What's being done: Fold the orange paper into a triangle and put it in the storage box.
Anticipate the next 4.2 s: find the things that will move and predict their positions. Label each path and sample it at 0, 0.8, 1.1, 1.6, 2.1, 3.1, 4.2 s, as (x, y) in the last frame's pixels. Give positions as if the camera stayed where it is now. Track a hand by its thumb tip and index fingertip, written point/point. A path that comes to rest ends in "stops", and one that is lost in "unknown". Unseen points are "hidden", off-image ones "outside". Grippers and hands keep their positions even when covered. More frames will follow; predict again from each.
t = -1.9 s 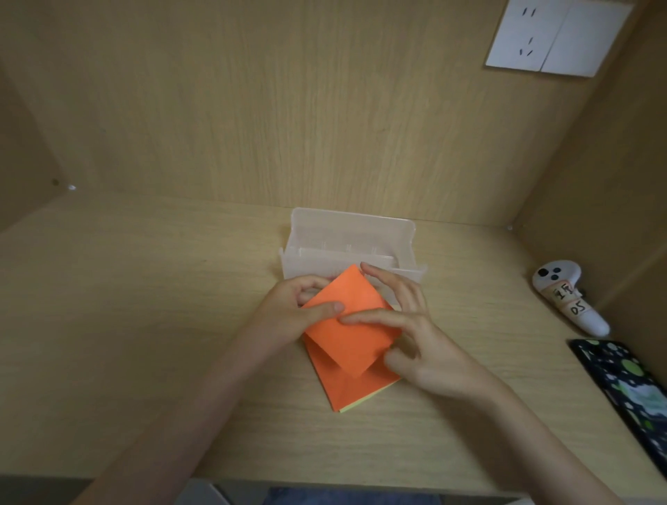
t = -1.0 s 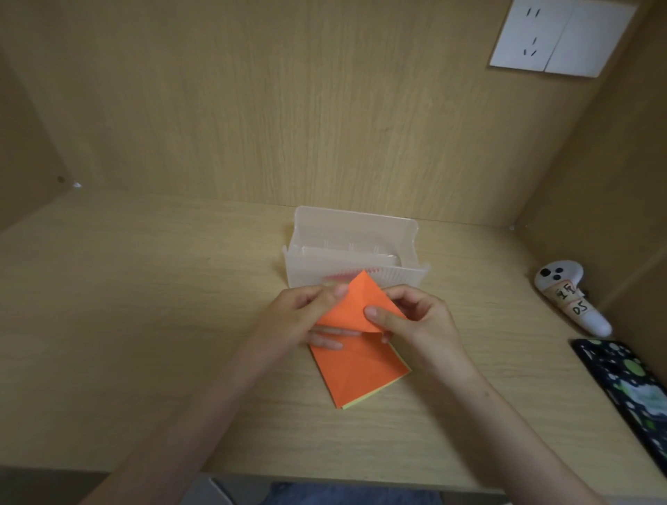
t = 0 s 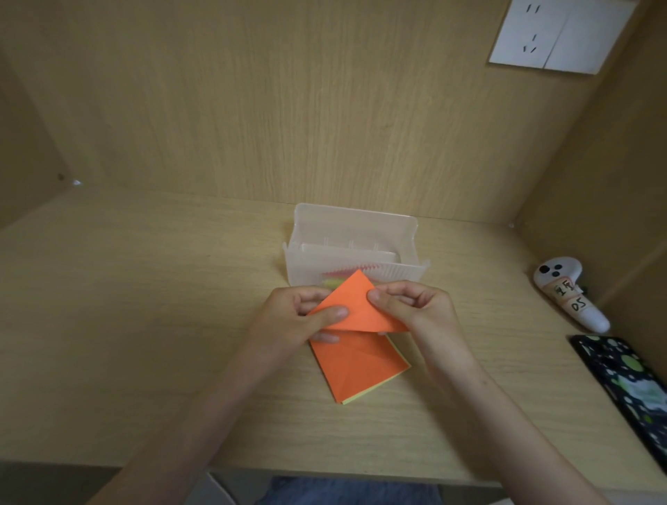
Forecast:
orange paper sheet: (359, 308) (356, 311) (355, 313) (352, 313) (349, 313) (340, 310) (339, 315)
left hand: (348, 310)/(352, 300) (361, 333)/(352, 308) (358, 334)/(355, 315) (354, 334)/(354, 318) (353, 338)/(352, 320) (343, 332)/(343, 318) (338, 335)/(340, 322)
right hand: (368, 295)/(368, 295) (366, 295)/(369, 296) (365, 301)/(367, 300) (353, 347)/(360, 348) (356, 346)/(361, 350) (365, 338)/(366, 340) (379, 322)/(374, 317)

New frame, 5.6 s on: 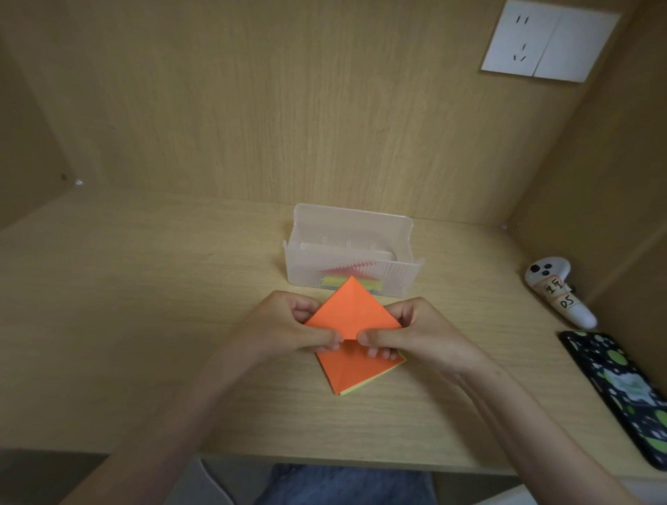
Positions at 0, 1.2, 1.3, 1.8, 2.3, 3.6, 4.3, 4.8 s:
orange paper sheet: (352, 314) (368, 311) (368, 309) (357, 289) (355, 309) (351, 313) stops
left hand: (337, 342)/(337, 329) (314, 335)/(312, 325) (313, 331)/(311, 323) (345, 308)/(347, 310) (342, 312)/(345, 298) (335, 293)/(332, 282) (333, 289)/(334, 283) (328, 283)/(331, 283)
right hand: (357, 339)/(365, 344) (377, 332)/(385, 338) (376, 331)/(385, 340) (357, 313)/(359, 322) (400, 321)/(364, 296) (359, 311)/(367, 320) (363, 308)/(366, 304) (361, 307)/(364, 306)

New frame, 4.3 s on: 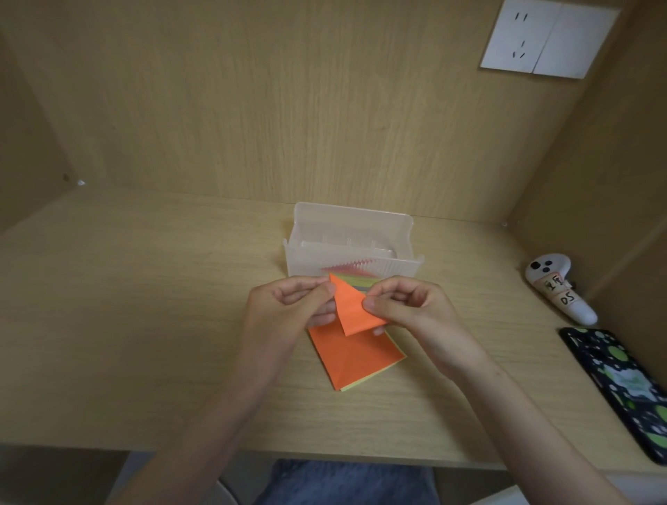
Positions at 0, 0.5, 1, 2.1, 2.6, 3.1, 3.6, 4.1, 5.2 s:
orange paper sheet: (352, 310) (353, 314) (356, 306) (358, 317) (357, 316) (355, 316) (353, 316) (359, 323) (360, 319)
left hand: (334, 285)/(334, 280) (328, 280)/(331, 280) (356, 324)/(349, 313) (356, 338)/(350, 326) (355, 337)/(350, 324) (352, 334)/(344, 321) (348, 333)/(342, 321) (351, 345)/(344, 329) (352, 327)/(365, 285)
right hand: (363, 305)/(366, 300) (361, 304)/(364, 302) (367, 299)/(368, 297) (358, 345)/(359, 349) (367, 339)/(371, 347) (381, 335)/(384, 343) (388, 334)/(384, 339) (357, 338)/(357, 330) (363, 331)/(347, 308)

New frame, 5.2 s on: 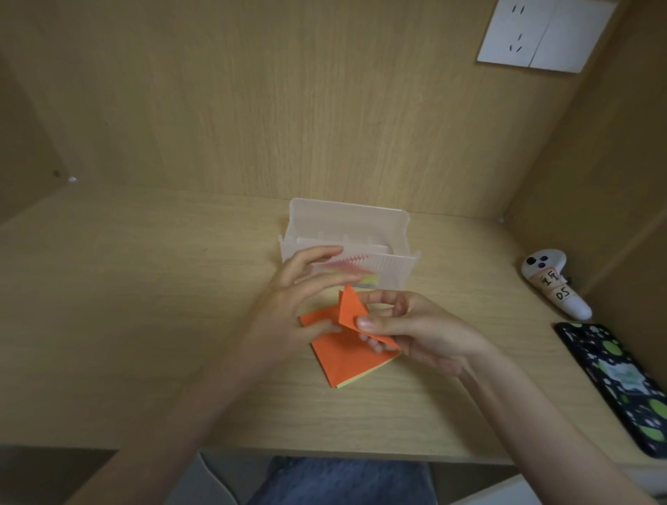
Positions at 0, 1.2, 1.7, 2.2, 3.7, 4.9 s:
orange paper sheet: (356, 315) (349, 260) (347, 265) (345, 266) (347, 266) (343, 255)
left hand: (347, 324)/(361, 281) (329, 250)/(339, 248) (328, 259)/(323, 255) (332, 254)/(330, 255) (322, 261)/(335, 266) (350, 231)/(348, 225)
right hand: (359, 328)/(343, 305) (363, 256)/(362, 254) (361, 258)/(360, 258) (360, 262)/(358, 260) (367, 271)/(360, 272) (353, 242)/(354, 236)

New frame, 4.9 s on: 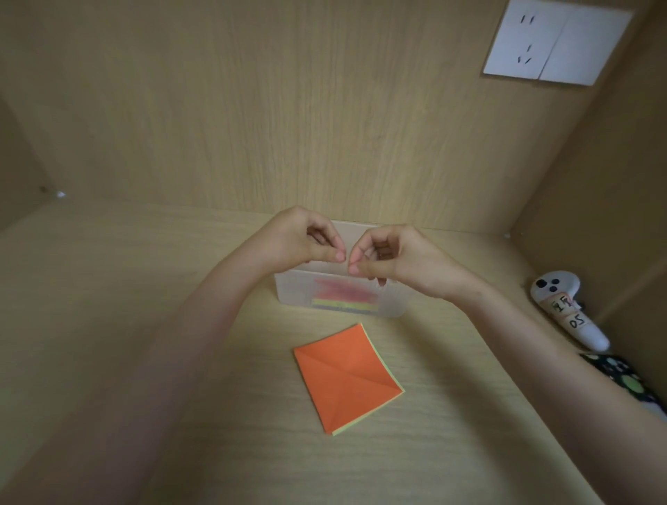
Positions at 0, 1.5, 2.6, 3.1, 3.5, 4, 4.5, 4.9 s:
orange paper sheet: (346, 376) (342, 366) (339, 333) (341, 324) (344, 322) (346, 327) stops
left hand: (347, 259)/(344, 252) (315, 355)/(324, 338) (327, 326)/(332, 316) (320, 299)/(341, 320) (341, 342)/(342, 326) (340, 335)/(340, 333) (340, 338)/(340, 333) (353, 354)/(344, 330)
right hand: (350, 272)/(351, 265) (362, 354)/(368, 343) (354, 365)/(333, 343) (354, 329)/(357, 331) (356, 325)/(362, 306) (359, 319)/(361, 316) stops

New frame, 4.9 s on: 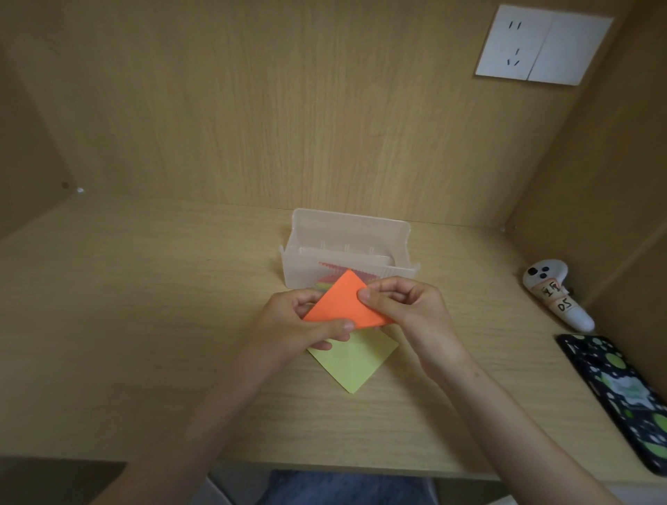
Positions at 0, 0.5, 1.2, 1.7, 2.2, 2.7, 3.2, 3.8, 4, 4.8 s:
orange paper sheet: (349, 304) (351, 308) (351, 314) (348, 316) (340, 317) (343, 317) (347, 317) (355, 326) (362, 325) (382, 297)
left hand: (354, 325)/(347, 305) (353, 328)/(348, 308) (351, 335)/(346, 321) (347, 336)/(342, 322) (342, 333)/(337, 318) (340, 336)/(338, 321) (347, 341)/(342, 324) (350, 363)/(338, 341) (328, 353)/(324, 337) (320, 339)/(322, 327)
right hand: (359, 295)/(362, 295) (361, 299)/(364, 297) (350, 349)/(354, 348) (356, 348)/(359, 350) (375, 338)/(378, 343) (375, 320)/(372, 330) (348, 349)/(353, 352) (360, 358)/(369, 362) (366, 353)/(379, 358) (381, 324)/(391, 336)

